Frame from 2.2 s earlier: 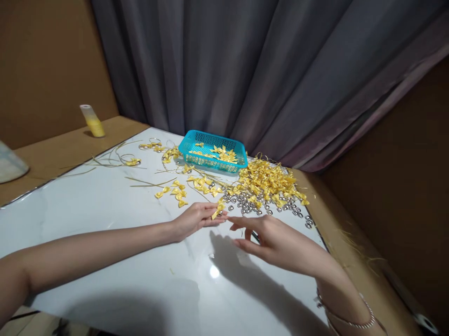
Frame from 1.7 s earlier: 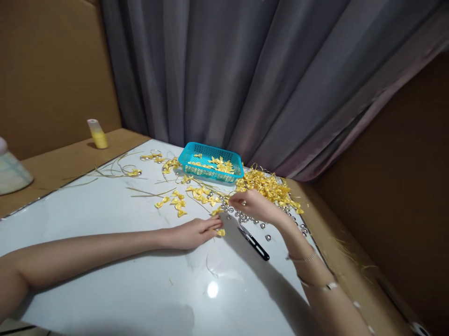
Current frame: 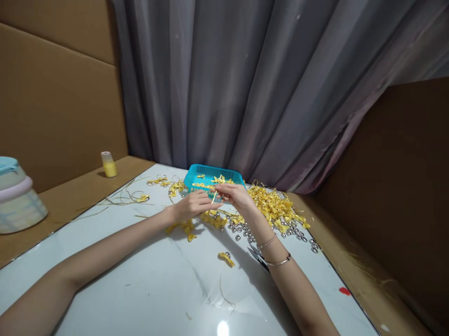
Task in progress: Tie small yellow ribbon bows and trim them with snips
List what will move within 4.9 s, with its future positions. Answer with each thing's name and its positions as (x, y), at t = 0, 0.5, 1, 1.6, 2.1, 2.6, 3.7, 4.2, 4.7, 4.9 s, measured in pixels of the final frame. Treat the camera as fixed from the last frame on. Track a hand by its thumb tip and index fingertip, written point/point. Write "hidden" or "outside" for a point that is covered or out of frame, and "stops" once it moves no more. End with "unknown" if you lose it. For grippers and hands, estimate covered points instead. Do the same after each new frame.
thin gold cord: (214, 197) (219, 186) (209, 201) (210, 202) (210, 198) (211, 202) (212, 217) stops
left hand: (216, 209)/(222, 207) (211, 186)/(215, 193) (207, 195)/(209, 199) (209, 197)/(211, 203) (209, 200)/(208, 204) (209, 203)/(208, 207) (211, 221)/(212, 226) stops
right hand: (215, 188)/(213, 188) (220, 184)/(217, 179) (211, 195)/(209, 197) (213, 198)/(212, 196) (213, 198)/(212, 198) (216, 205)/(216, 204) (216, 218)/(215, 212) (216, 219)/(214, 214) stops

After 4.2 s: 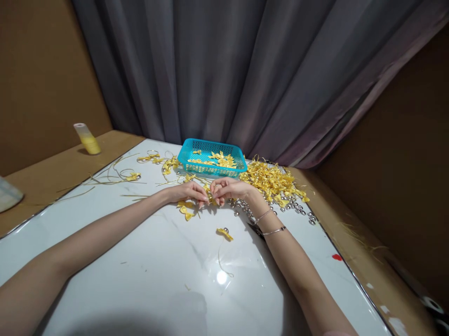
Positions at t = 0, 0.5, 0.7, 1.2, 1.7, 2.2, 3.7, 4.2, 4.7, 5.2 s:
right hand: (214, 197)/(212, 191) (214, 198)/(212, 192) (213, 198)/(211, 193) (212, 199)/(211, 194) (213, 198)/(211, 194) (211, 203)/(208, 202) (214, 201)/(210, 197) (213, 203)/(209, 200) (213, 201)/(210, 204) (213, 201)/(210, 204)

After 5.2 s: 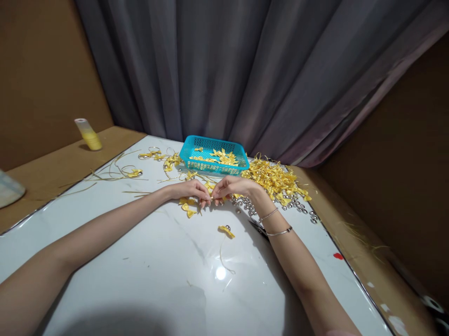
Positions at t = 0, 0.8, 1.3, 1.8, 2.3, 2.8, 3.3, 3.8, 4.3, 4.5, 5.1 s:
yellow ribbon bow with silver bead: (227, 231) (227, 231) (227, 231) (227, 231) (227, 231) (227, 231) (230, 236) (234, 230) stops
thin gold cord: (211, 198) (212, 197) (212, 197) (212, 196) (212, 197) (217, 185) (254, 227) (247, 248) (242, 241) (240, 239) (239, 237)
left hand: (210, 200)/(209, 204) (211, 197)/(211, 203) (211, 198)/(211, 202) (210, 197)/(211, 202) (210, 198)/(209, 203) (214, 184)/(216, 186) (224, 236)/(225, 235) (232, 226)/(227, 231) (235, 231)/(233, 237) (235, 230)/(234, 235) (238, 225)/(228, 236)
right hand: (215, 198)/(212, 201) (218, 198)/(213, 201) (216, 197)/(214, 201) (215, 199)/(213, 201) (215, 198)/(212, 201) (221, 186)/(217, 192) (261, 224)/(259, 233) (255, 249)/(253, 257) (247, 235)/(246, 243) (247, 234)/(244, 237) (247, 234)/(243, 239)

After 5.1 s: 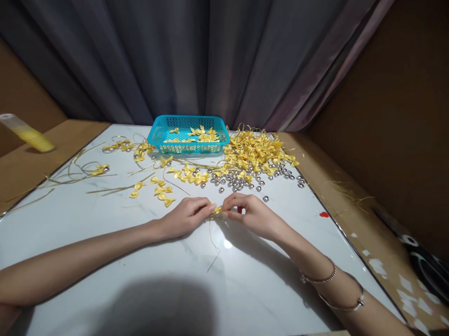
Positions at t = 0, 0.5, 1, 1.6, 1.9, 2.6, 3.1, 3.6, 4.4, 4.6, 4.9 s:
sewing needle with thread: (214, 246) (214, 246) (214, 246) (214, 246) (214, 246) (214, 246) (214, 246) (216, 237) hidden hidden hidden
left hand: (215, 206)/(207, 219) (214, 209)/(212, 219) (217, 217)/(212, 223) (215, 214)/(212, 220) (216, 214)/(213, 219) (215, 208)/(213, 218) (216, 209)/(212, 219) (212, 204)/(210, 213) (209, 205)/(205, 215) stops
right hand: (227, 213)/(221, 219) (225, 213)/(221, 219) (224, 213)/(221, 219) (225, 213)/(225, 205) (220, 214)/(225, 203) (221, 211)/(226, 201) (220, 210)/(225, 201) (217, 210)/(216, 213) (241, 211)/(238, 217) (247, 193)/(242, 184) (231, 192)/(234, 169)

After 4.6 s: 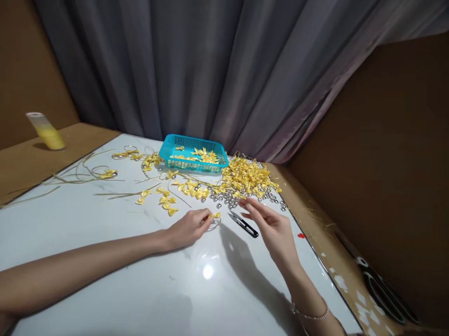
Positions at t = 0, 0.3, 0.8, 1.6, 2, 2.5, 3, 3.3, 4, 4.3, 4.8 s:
sewing needle with thread: hidden hidden (230, 214) (220, 213) (220, 212) hidden hidden hidden hidden hidden (216, 223)
right hand: (248, 207)/(243, 200) (236, 205)/(237, 188) (237, 212)/(232, 217) (231, 207)/(224, 215) (231, 208)/(224, 215) (225, 209)/(222, 217) (218, 208)/(215, 203) (224, 208)/(224, 211) (215, 216)/(210, 215) (214, 217)/(207, 216) (225, 230)/(224, 240)

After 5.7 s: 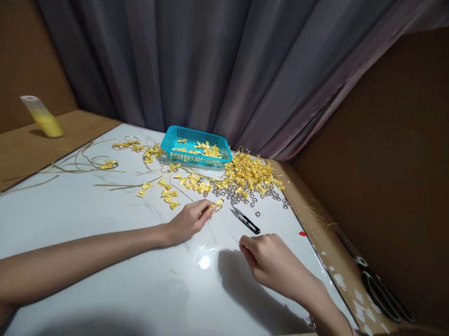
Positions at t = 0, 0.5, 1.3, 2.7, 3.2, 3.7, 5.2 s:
yellow ribbon bow with silver bead: (217, 203) (217, 202) (217, 203) (222, 213) (225, 219) (223, 210) (220, 200)
thin gold cord: (217, 208) (217, 207) (217, 208) (224, 220) (230, 226) (232, 220) (222, 208)
sewing needle with thread: (235, 239) (236, 247) (227, 212) (230, 217) hidden hidden (224, 216)
left hand: (213, 208)/(211, 215) (213, 206)/(211, 213) (213, 206)/(210, 215) (221, 213)/(216, 222) (222, 219)/(217, 227) (221, 209)/(216, 218) (216, 200)/(213, 209)
right hand: (254, 254)/(255, 261) (251, 258)/(253, 271) (252, 204)/(243, 221) (230, 216)/(230, 222) (235, 220)/(237, 223) (239, 219)/(241, 221) (227, 213)/(225, 218)

